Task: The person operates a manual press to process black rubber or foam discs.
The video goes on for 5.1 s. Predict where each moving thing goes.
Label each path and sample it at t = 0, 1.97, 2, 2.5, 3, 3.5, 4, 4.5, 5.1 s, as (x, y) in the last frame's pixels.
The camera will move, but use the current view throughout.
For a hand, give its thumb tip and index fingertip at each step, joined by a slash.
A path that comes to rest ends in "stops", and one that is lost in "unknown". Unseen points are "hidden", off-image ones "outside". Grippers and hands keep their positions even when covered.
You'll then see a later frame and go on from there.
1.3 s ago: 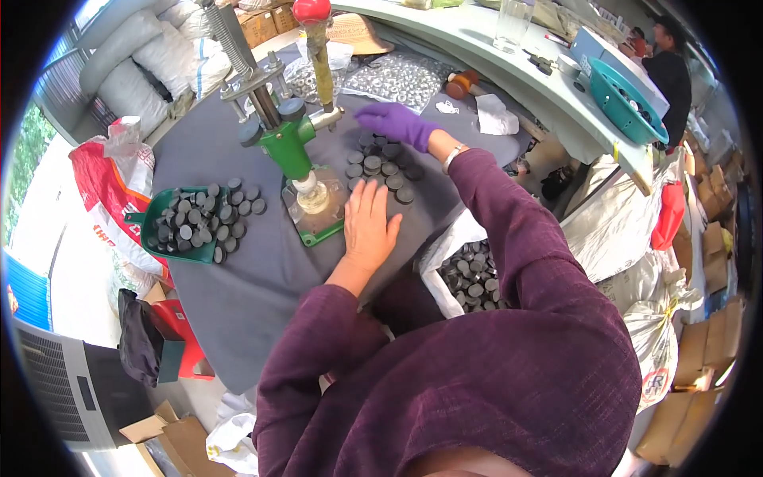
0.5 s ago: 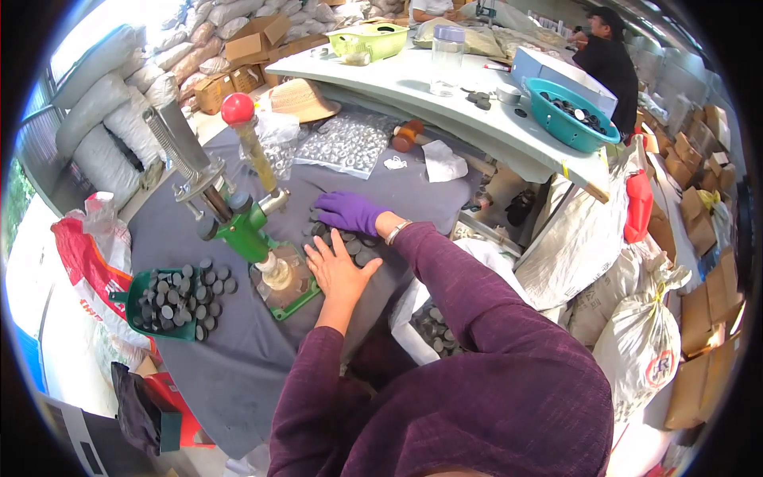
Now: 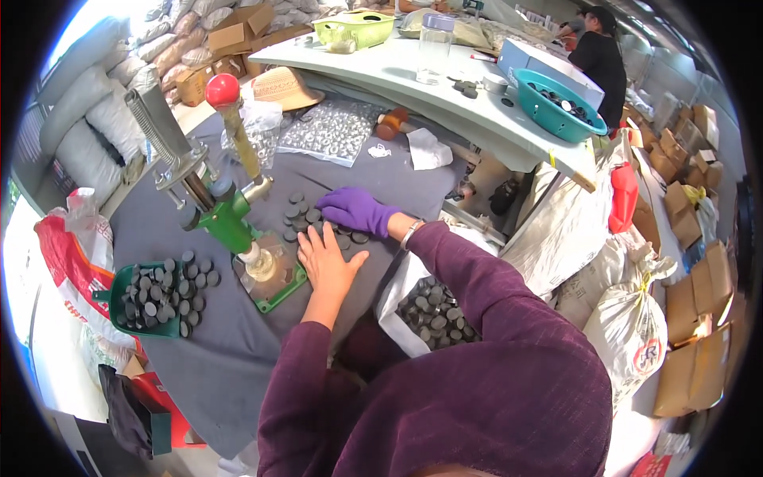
green plastic scoop: (147, 298) (147, 298) (147, 298) (147, 298) (147, 298) (147, 298) (148, 302) (146, 311) (153, 315)
bunch of black discs: (320, 223) (291, 223) (292, 224) (387, 248) hidden hidden hidden hidden hidden
bunch of black discs: (195, 284) (195, 284) (195, 284) (195, 284) (195, 284) (195, 284) (195, 284) (195, 284) (225, 272)
left hand: (362, 256)/(323, 224) (295, 316)/(292, 309) (295, 316)/(293, 309) (290, 310)/(289, 303) (293, 314)/(289, 304) (185, 339)/(177, 336) (169, 332)/(176, 337) (166, 313)/(163, 319) (220, 248)/(214, 252)
right hand: (328, 215)/(321, 204) (286, 234)/(278, 220) (287, 234)/(280, 221) (385, 260)/(377, 241) (412, 264)/(404, 248) (338, 246)/(328, 228) (332, 268)/(328, 255) (332, 242)/(331, 236) (332, 250)/(329, 242)

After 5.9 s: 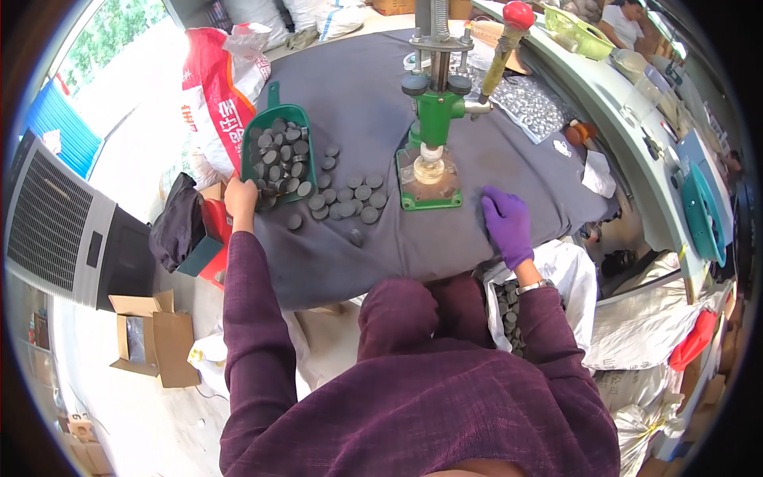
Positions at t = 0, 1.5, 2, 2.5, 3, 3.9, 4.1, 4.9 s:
green plastic scoop: (278, 153) (290, 147) (292, 148) (292, 148) (292, 147) (290, 143) (289, 146) (285, 156)
bunch of black discs: (348, 198) (348, 198) (369, 184) stops
left hand: (247, 178)/(241, 179) (288, 183)/(286, 193) (372, 193)/(355, 176) (295, 173)/(292, 172) (309, 196)/(305, 192) (317, 181)/(310, 168) (310, 189)/(302, 179) (321, 201)/(316, 190)

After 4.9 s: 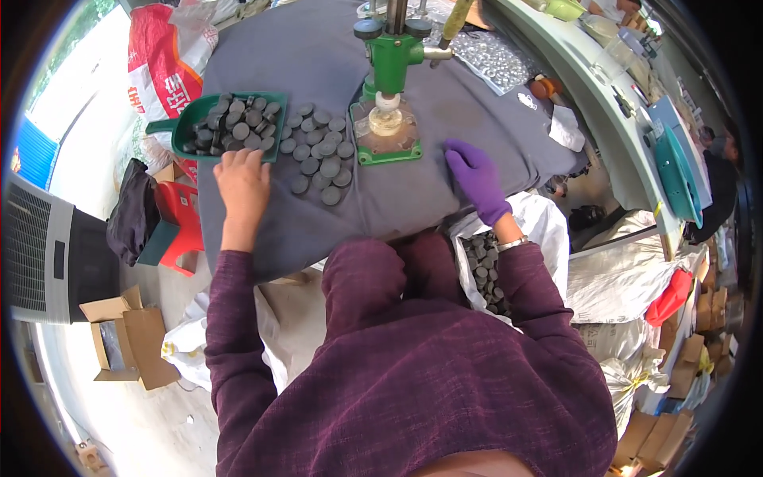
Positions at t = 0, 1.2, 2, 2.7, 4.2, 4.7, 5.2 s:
press lever with red knob: (458, 17) (458, 17) (458, 17) (485, 19) (480, 29) (496, 69) (494, 88)
left hand: (269, 168)/(262, 158) (350, 183)/(341, 162) (333, 203)/(321, 188) (400, 140)/(382, 100) (386, 146)/(370, 109) (385, 136)/(367, 98) (352, 174)/(352, 164)
right hand: (447, 156)/(448, 144) (378, 95)/(387, 83) (492, 68)/(488, 57) outside outside (556, 65)/(524, 38) (535, 78)/(506, 63)

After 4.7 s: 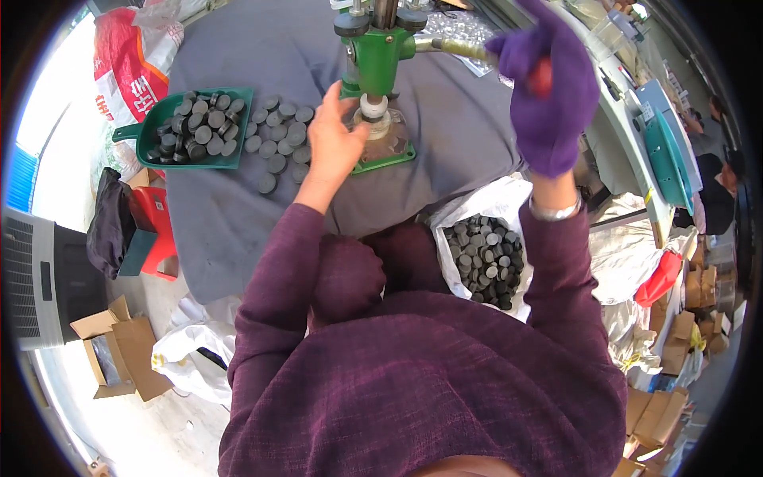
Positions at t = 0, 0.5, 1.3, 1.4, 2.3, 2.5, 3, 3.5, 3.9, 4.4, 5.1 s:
press lever with red knob: (477, 51) (474, 71) (474, 19) (476, 32) (471, 27) (469, 25) (468, 71) (467, 62) (468, 24) (473, 47) (467, 58)
black disc: hidden hidden hidden hidden (307, 132) (357, 123) (360, 121) hidden hidden hidden hidden
black disc: hidden hidden hidden hidden hidden hidden hidden hidden (326, 132) (360, 118) hidden
left hand: (357, 126)/(336, 87) (324, 168)/(323, 158) (376, 123)/(351, 79) (378, 122)/(349, 78) (315, 136)/(298, 105) (363, 133)/(340, 90) (372, 126)/(339, 83) (320, 146)/(313, 135) (335, 141)/(324, 113) (374, 125)/(341, 84) (307, 165)/(297, 157)
right hand: (549, 48)/(510, 16) (523, 62)/(489, 44) outside outside outside outside (511, 93)/(487, 68) (511, 54)/(477, 33) outside (532, 9)/outside (515, 35)/(474, 27)

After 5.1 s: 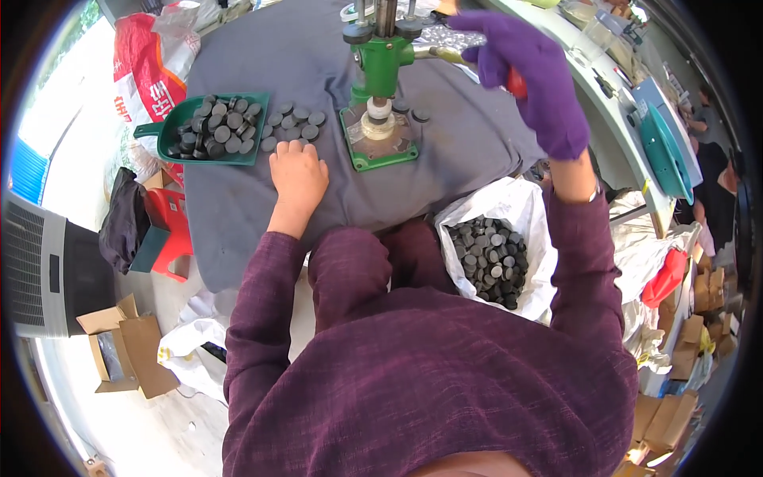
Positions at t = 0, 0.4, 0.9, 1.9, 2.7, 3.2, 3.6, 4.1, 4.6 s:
press lever with red knob: (459, 58) (459, 26) (461, 29) (464, 46) (452, 75) (455, 63) (457, 47) (459, 46) (448, 54)
black disc: hidden hidden (308, 179) (322, 168) (366, 123) hidden hidden hidden hidden
black disc: (281, 178) (281, 178) (281, 178) (281, 178) (281, 178) (325, 149) (364, 127) stops
left hand: (319, 163)/(310, 155) (316, 162)/(312, 147) (378, 128)/(363, 90) (323, 177)/(317, 156) (377, 126)/(348, 87) (293, 180)/(283, 162) (373, 136)/(346, 95) (383, 126)/(350, 81) (379, 128)/(348, 89)
right hand: (495, 34)/(461, 31) outside outside outside (487, 102)/(462, 94) (498, 57)/(463, 47) outside outside (559, 36)/(515, 23)

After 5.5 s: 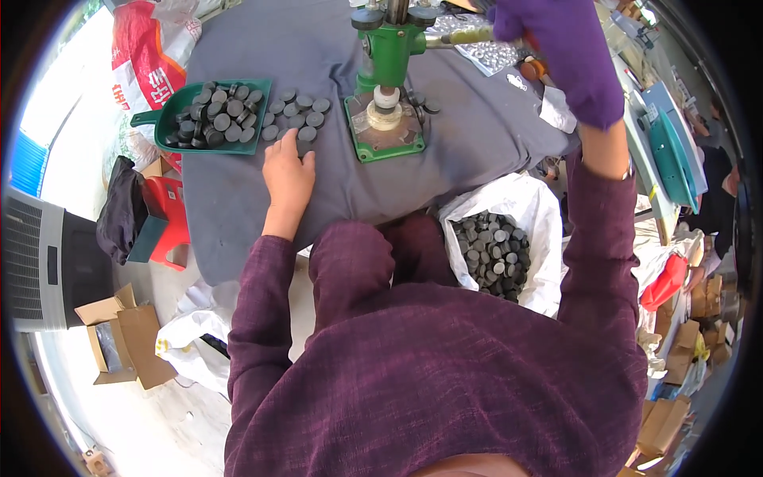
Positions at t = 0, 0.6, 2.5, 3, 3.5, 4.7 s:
press lever with red knob: (475, 35) (477, 35) (467, 77) (482, 30) (458, 53) (475, 40)
black disc: (304, 148) (377, 109) hidden hidden hidden hidden
black disc: hidden hidden hidden (330, 133) (376, 111) hidden
left hand: (308, 152)/(297, 129) (389, 115)/(358, 74) (304, 147)/(295, 125) (335, 140)/(322, 114) (390, 115)/(357, 72) (390, 115)/(368, 76)
right hand: outside outside (460, 133)/(448, 111) outside (483, 80)/(463, 64) outside

